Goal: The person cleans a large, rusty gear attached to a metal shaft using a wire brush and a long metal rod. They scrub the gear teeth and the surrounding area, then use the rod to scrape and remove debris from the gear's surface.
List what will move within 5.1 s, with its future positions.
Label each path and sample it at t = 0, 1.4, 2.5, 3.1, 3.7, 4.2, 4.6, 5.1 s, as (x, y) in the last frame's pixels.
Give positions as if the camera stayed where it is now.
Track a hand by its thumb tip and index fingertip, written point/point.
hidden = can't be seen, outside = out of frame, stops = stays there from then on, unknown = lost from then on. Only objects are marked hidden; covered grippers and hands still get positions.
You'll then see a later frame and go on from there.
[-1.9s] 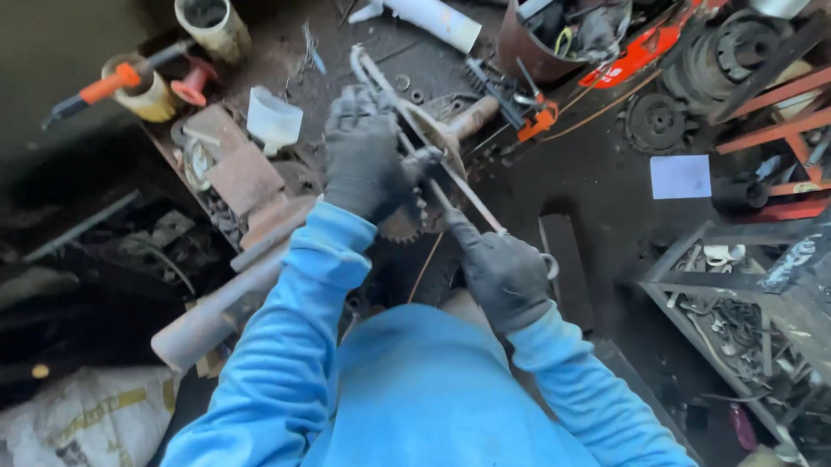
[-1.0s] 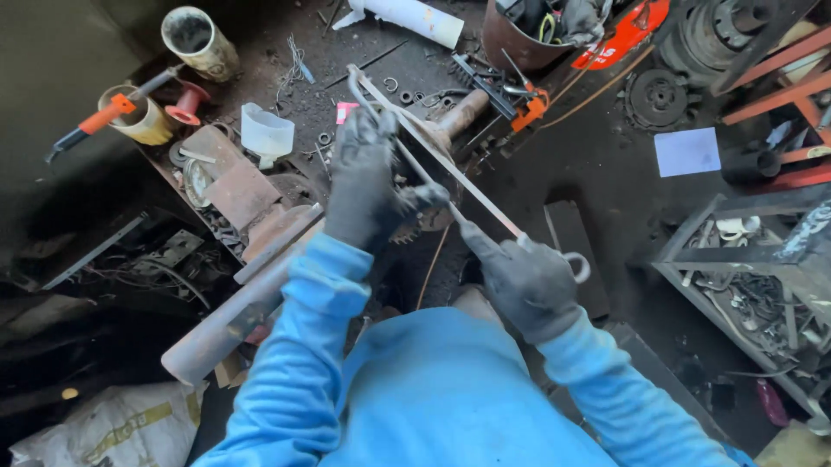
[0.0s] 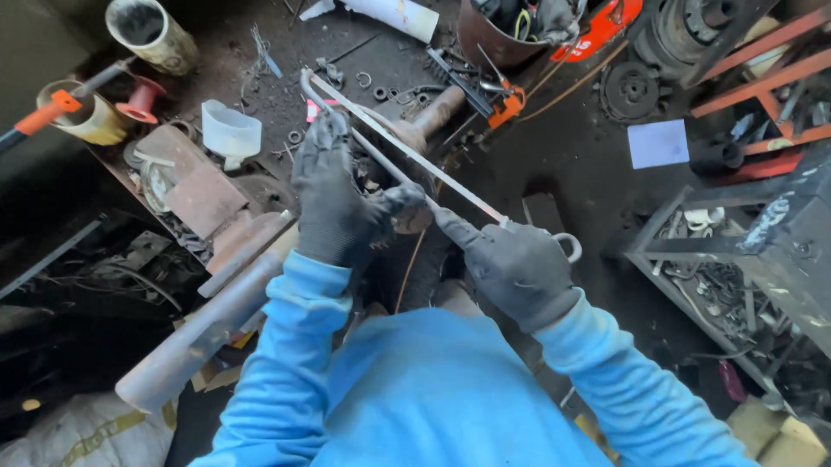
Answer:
metal hacksaw: (422, 175) (419, 164) (415, 169) (407, 169) (393, 164) (405, 179) (407, 190) (387, 163)
left hand: (414, 203)/(342, 120) (411, 222)/(343, 138) (413, 200)/(337, 122) (399, 196)/(328, 121) (391, 190)/(338, 119) (394, 200)/(334, 128) (416, 209)/(346, 131) (389, 181)/(325, 113)
right hand: (467, 236)/(475, 246) (481, 233)/(471, 211) (471, 236)/(446, 217) (455, 236)/(460, 244) (447, 240)/(421, 214) (448, 260)/(424, 229) (456, 265)/(437, 241) (450, 233)/(414, 213)

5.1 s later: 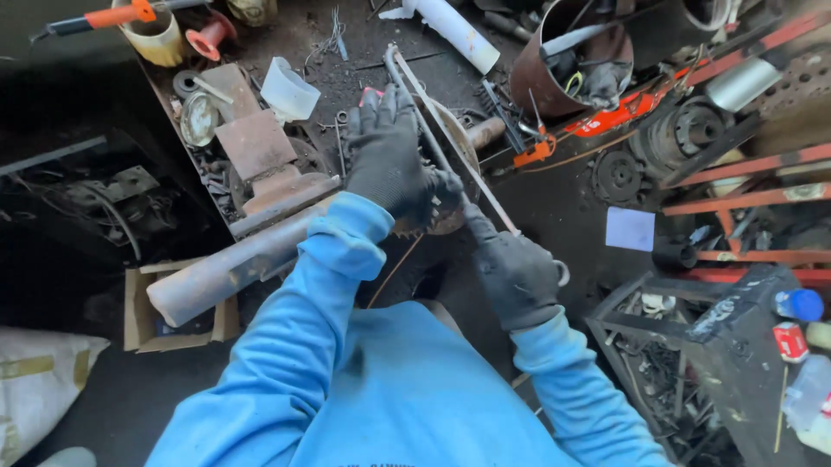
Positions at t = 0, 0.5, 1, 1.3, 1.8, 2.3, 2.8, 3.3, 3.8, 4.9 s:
metal hacksaw: (454, 158) (460, 167) (454, 167) (445, 169) (464, 119) (492, 234) (460, 195) (482, 197) (477, 183) (482, 177)
left hand: (446, 176)/(406, 98) (463, 195)/(405, 97) (454, 187)/(403, 98) (433, 176)/(401, 105) (532, 255)/(495, 228) (477, 318)/(462, 298) (477, 252)/(449, 243) (509, 255)/(507, 245) (504, 237)/(513, 246) (502, 231)/(509, 242)
right hand: (495, 236)/(470, 209) (496, 250)/(474, 216) (494, 251)/(469, 218) (479, 255)/(467, 210) (526, 296)/(510, 260) (568, 212)/(549, 147) (408, 96)/(457, 71) (420, 101)/(457, 78) (415, 73)/(458, 59) (412, 69)/(455, 59)

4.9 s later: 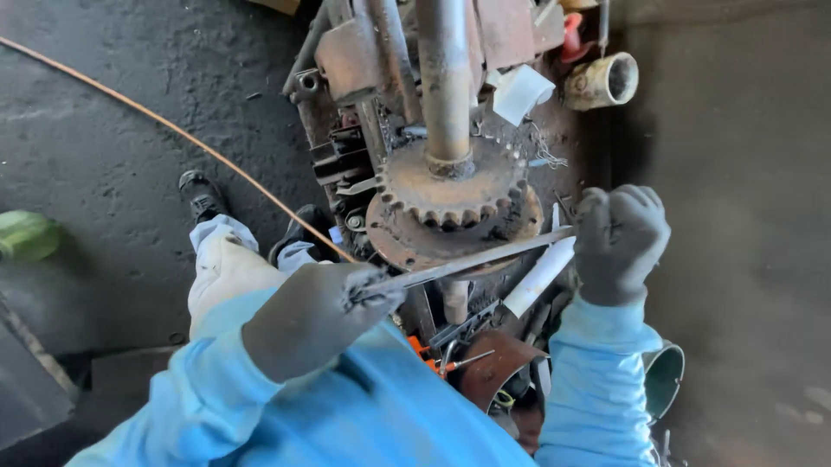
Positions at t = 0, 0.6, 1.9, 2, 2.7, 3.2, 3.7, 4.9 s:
metal hacksaw: (467, 262) (445, 256) (477, 236) (458, 237) (476, 236) (470, 248) (477, 246) (490, 235)
left hand: (392, 289)/(370, 300) (377, 290)/(356, 302) (411, 264)/(385, 283) (397, 284)/(373, 307) (410, 291)/(392, 316) (410, 307)/(395, 330) (424, 309)/(400, 333) (415, 310)/(387, 325)
right hand: (600, 183)/(608, 232) (568, 183)/(577, 217) (592, 160)/(601, 193) (579, 166)/(591, 204) (585, 194)/(566, 175) (575, 192)/(560, 182) (585, 200)/(565, 181) (583, 177)/(571, 173)

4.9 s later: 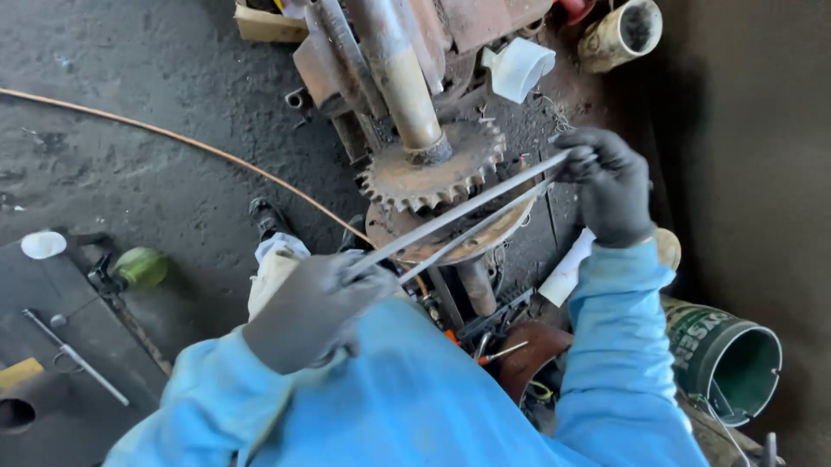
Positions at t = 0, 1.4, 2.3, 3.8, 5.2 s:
metal hacksaw: (461, 221) (440, 233) (446, 235) (422, 262) (426, 250)
left hand: (375, 299)/(359, 316) (352, 281)/(354, 279) (380, 295)/(378, 304) (349, 328)/(353, 328) (353, 293)/(330, 302)
right hand: (568, 148)/(556, 146) (565, 171)/(554, 167) (572, 176)/(567, 170) (556, 183)/(541, 190) (551, 178)/(545, 183)

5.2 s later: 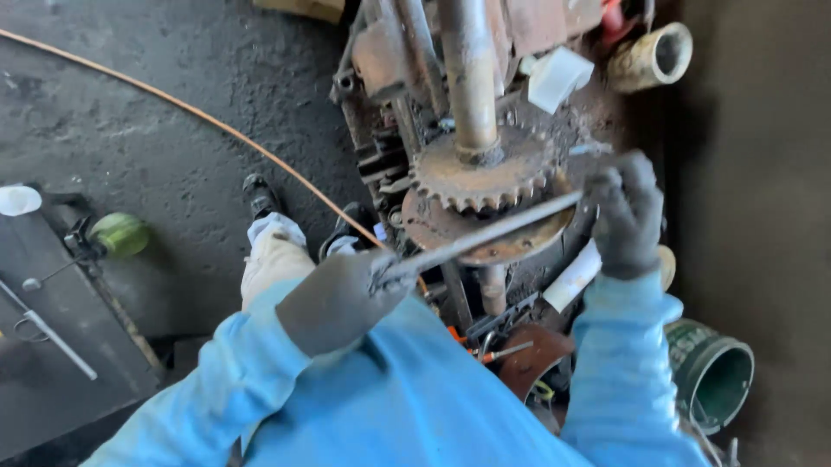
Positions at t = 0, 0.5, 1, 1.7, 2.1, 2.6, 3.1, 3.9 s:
metal hacksaw: (480, 237) (434, 232) (379, 128) outside outside outside outside outside
metal shaft with rusty gear and flange: (476, 140) (476, 140) (476, 140) (472, 116) (483, 120) (486, 110) (475, 100) (500, 89)
left hand: (410, 274)/(385, 281) (344, 285)/(319, 297) (183, 204)/(220, 195) outside outside outside outside outside
right hand: (606, 178)/(597, 183) (675, 191)/(680, 173) (547, 270)/(597, 256) (472, 224)/(522, 226) (482, 216)/(510, 206) (479, 216)/(541, 205) (470, 231)/(508, 237) (496, 231)/(525, 230)

